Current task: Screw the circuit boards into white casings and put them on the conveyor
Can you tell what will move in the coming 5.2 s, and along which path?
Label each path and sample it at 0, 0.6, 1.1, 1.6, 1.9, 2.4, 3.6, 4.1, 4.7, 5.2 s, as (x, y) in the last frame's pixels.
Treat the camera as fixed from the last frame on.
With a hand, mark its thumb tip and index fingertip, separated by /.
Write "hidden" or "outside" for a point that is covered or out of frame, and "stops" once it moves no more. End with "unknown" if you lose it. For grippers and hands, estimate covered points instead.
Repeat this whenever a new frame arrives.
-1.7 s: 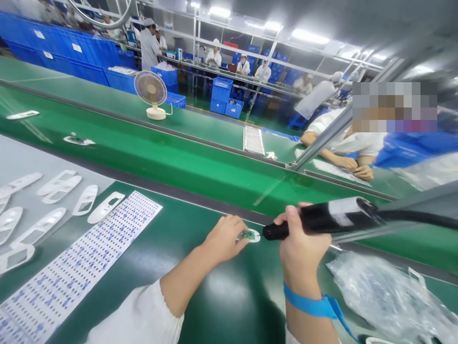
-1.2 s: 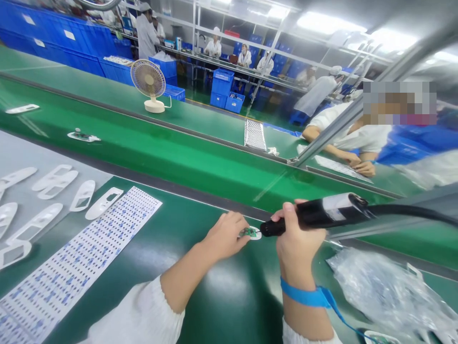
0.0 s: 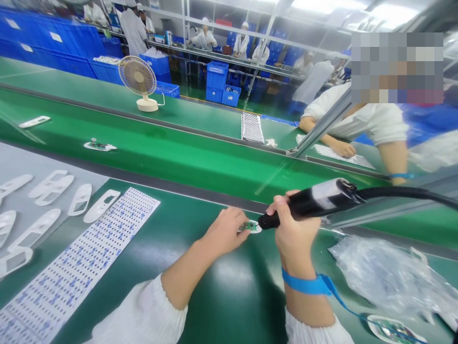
black electric screwdriver: (309, 203) (302, 199) (329, 201) (349, 209) (353, 210) (361, 212) (356, 211) (358, 210) (377, 215) (359, 206)
white casing with circuit board: (249, 226) (249, 227) (254, 227) (253, 181) (240, 160) (307, 178) stops
white casing with circuit board: (100, 146) (100, 146) (100, 146) (100, 146) (100, 146) (100, 146) (100, 146) (192, 165) (257, 197) (280, 228)
left hand: (247, 230)/(248, 227) (247, 230)/(247, 228) (247, 228)/(249, 226) (245, 182)/(242, 179) (238, 158)/(233, 157) (272, 237)/(273, 226) (269, 232)/(268, 234) (205, 170)/(208, 164) (234, 184)/(228, 180) (255, 227)/(251, 220)
right hand: (275, 195)/(287, 196) (268, 195)/(277, 200) (306, 194)/(305, 190) (330, 200)/(326, 200) (334, 199)/(328, 199) (350, 201)/(340, 199) (344, 203)/(330, 199) (344, 201)/(335, 199) (362, 205)/(349, 202) (319, 200)/(326, 198)

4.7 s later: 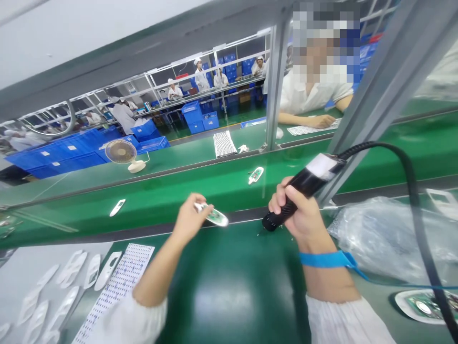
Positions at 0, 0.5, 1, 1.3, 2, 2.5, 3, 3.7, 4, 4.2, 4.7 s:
black electric screwdriver: (303, 189) (277, 190) (258, 195) (256, 194) (256, 194) (282, 188) (312, 187) (306, 195) (304, 198) (302, 200) (338, 187)
white casing with circuit board: (212, 214) (239, 236) (238, 241) (236, 240) (233, 240) (235, 241) (214, 176) (213, 179) stops
left hand: (210, 206)/(205, 204) (243, 239)/(237, 233) (248, 244)/(241, 242) (247, 243)/(241, 243) (247, 244)/(242, 241) (246, 244)/(240, 240) (218, 177)/(213, 179) (123, 221)/(116, 220) (48, 267)/(39, 275) (86, 238)/(83, 238) (254, 230)/(257, 228)
right hand: (285, 187)/(284, 186) (251, 197)/(258, 193) (234, 204)/(242, 199) (232, 205)/(241, 204) (233, 207)/(243, 205) (261, 187)/(265, 185) (294, 175)/(295, 185) unknown

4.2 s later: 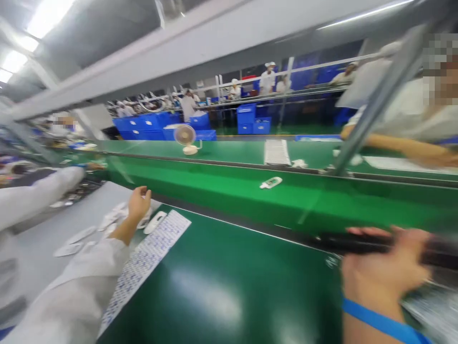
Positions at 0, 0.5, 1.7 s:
black electric screwdriver: (386, 247) outside (396, 236)
left hand: (151, 189)/(150, 189) (297, 250)/(301, 251) (308, 275)/(314, 262)
right hand: (406, 221)/(388, 227) (432, 228)/(438, 244) (380, 222)/(364, 219)

